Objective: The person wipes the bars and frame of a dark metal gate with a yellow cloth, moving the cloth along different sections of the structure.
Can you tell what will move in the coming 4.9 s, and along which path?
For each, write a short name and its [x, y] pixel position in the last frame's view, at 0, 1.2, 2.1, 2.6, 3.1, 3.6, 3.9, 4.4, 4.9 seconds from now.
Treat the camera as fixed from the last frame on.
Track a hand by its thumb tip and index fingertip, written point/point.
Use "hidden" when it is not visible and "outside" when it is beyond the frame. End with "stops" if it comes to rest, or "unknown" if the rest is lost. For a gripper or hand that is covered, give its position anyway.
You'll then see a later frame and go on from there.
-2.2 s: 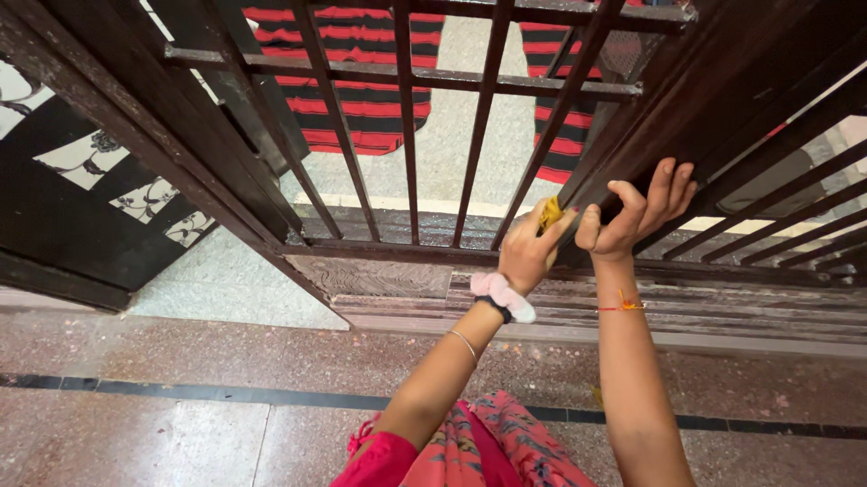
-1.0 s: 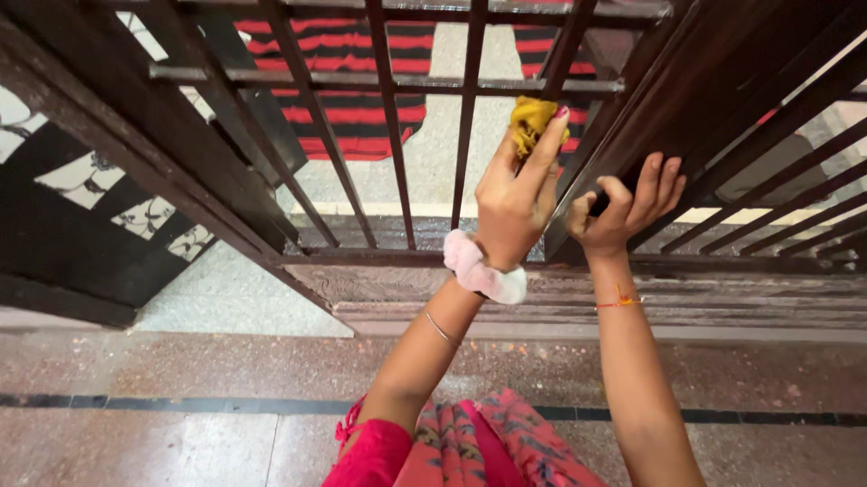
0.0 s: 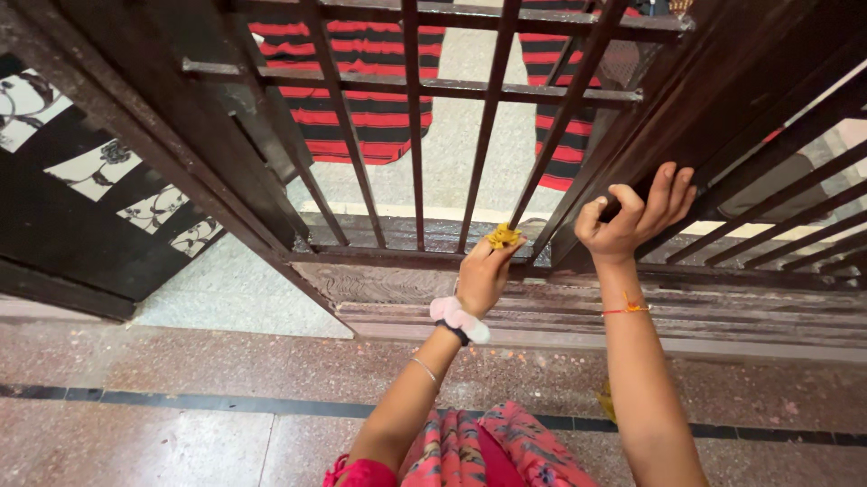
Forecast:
yellow cloth: [504, 237] [487, 147] [462, 237] [418, 170] [423, 143] [421, 228] [400, 242] [356, 137] [368, 162]
left hand: [508, 256]/[522, 238] [490, 154]/[487, 128] [458, 243]/[460, 227] [414, 181]/[395, 143] [424, 151]/[422, 127] [428, 227]/[422, 220] [394, 255]/[398, 233] [373, 127]/[336, 108] [367, 151]/[373, 159]

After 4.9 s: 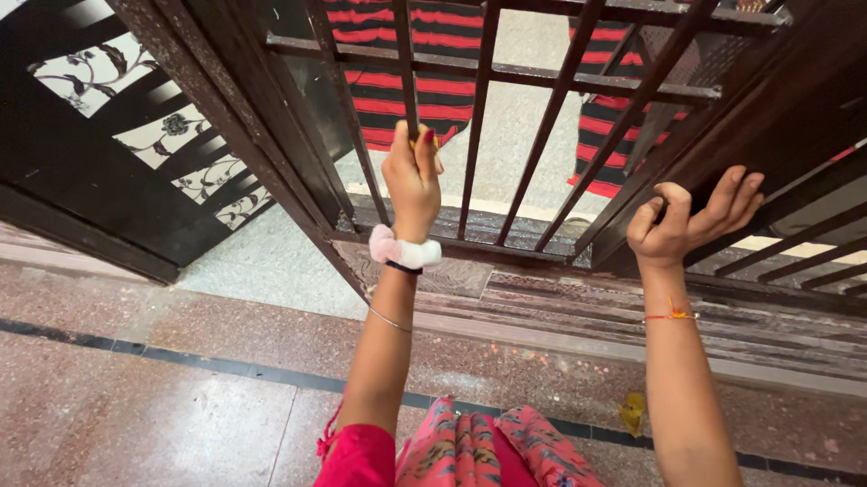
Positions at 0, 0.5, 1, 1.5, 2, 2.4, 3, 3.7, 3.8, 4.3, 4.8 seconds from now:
yellow cloth: [425, 141] [429, 219] [344, 82] [359, 143] [381, 204] [298, 186] [283, 105] [317, 141] [320, 153] [345, 215] [331, 231]
left hand: [427, 130]/[430, 139] [430, 226]/[418, 215] [353, 77]/[333, 63] [366, 131]/[367, 140] [386, 199]/[379, 198] [310, 189]/[289, 169] [290, 102]/[244, 65] [315, 116]/[306, 122] [322, 130]/[312, 137] [355, 210]/[344, 212] [336, 240]/[327, 229]

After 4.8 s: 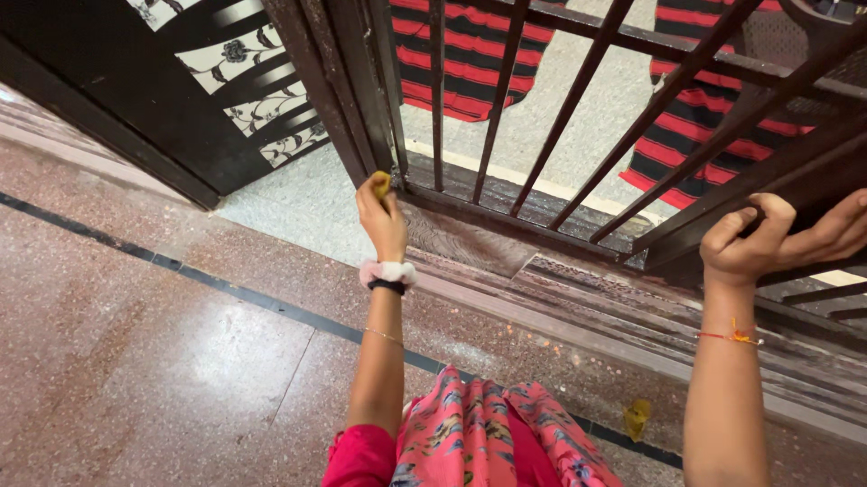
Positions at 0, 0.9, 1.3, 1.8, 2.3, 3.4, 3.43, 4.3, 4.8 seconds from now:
yellow cloth: [382, 184] [407, 197] [435, 201] hidden hidden [429, 62] [429, 60] [434, 148] [424, 100]
left hand: [385, 194]/[378, 181] [408, 205]/[410, 192] [437, 206]/[439, 195] [577, 267]/[590, 249] [502, 244]/[519, 222] [424, 72]/[412, 31] [423, 64]/[411, 27] [441, 136]/[436, 146] [444, 97]/[416, 67]
right hand: [757, 211]/[757, 199] [755, 211]/[760, 202] [759, 213]/[761, 205] [763, 218]/[762, 210] [761, 210]/[758, 203] [756, 207]/[751, 206] [756, 207]/[751, 206] [754, 214]/[747, 210] [747, 203]/[739, 201]

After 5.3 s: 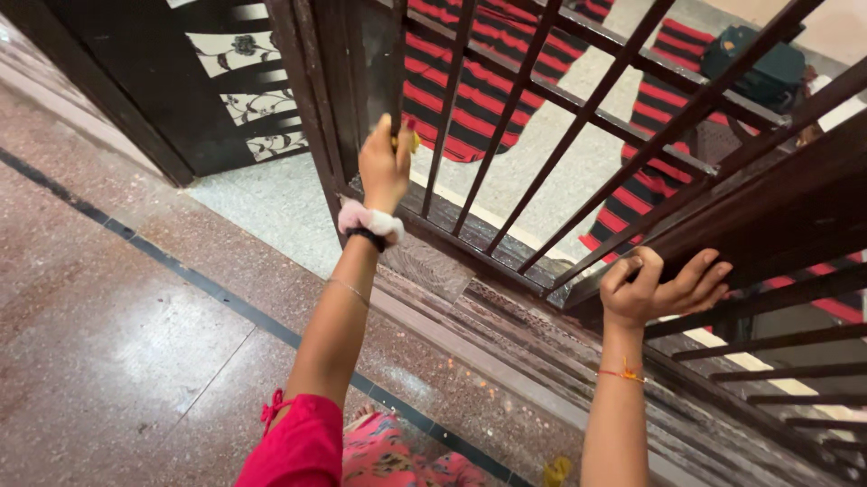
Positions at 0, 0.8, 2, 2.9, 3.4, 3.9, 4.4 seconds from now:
yellow cloth: [408, 139] [416, 66] [405, 121] [410, 187] [466, 213] [453, 252] [457, 247]
left hand: [410, 125]/[400, 132] [404, 60]/[389, 34] [387, 60]/[401, 65] [395, 178]/[399, 156] [408, 204]/[409, 193] [447, 237]/[446, 219] [434, 231]/[443, 216]
right hand: [649, 256]/[642, 256] [629, 259]/[630, 258] [427, 123]/[427, 113] [421, 185]/[416, 181] [506, 187]/[496, 189] [473, 205]/[472, 224] [486, 209]/[484, 211]

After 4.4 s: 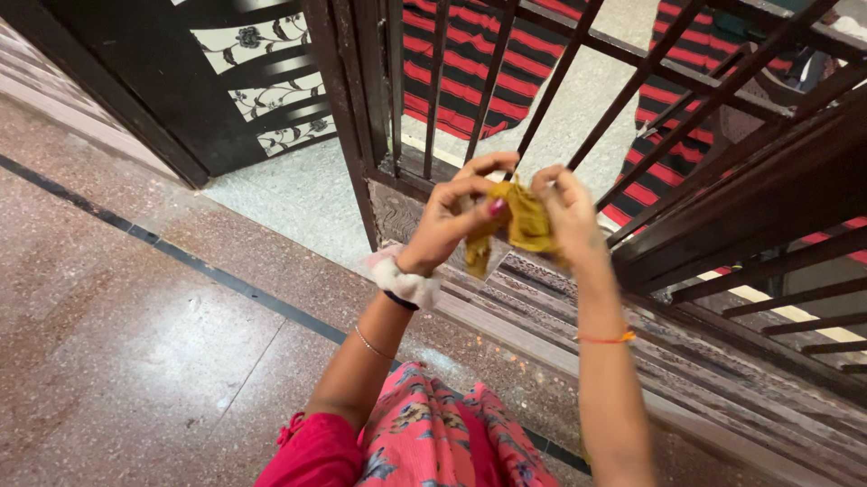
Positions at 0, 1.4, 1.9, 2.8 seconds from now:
yellow cloth: [512, 223] [575, 109] [578, 119] [553, 157]
left hand: [494, 208]/[503, 192] [544, 117]/[585, 101] [547, 136]/[582, 122] [524, 168]/[555, 158]
right hand: [536, 183]/[531, 185] [586, 192]/[582, 195] [587, 195]/[583, 198] [578, 202]/[580, 204]

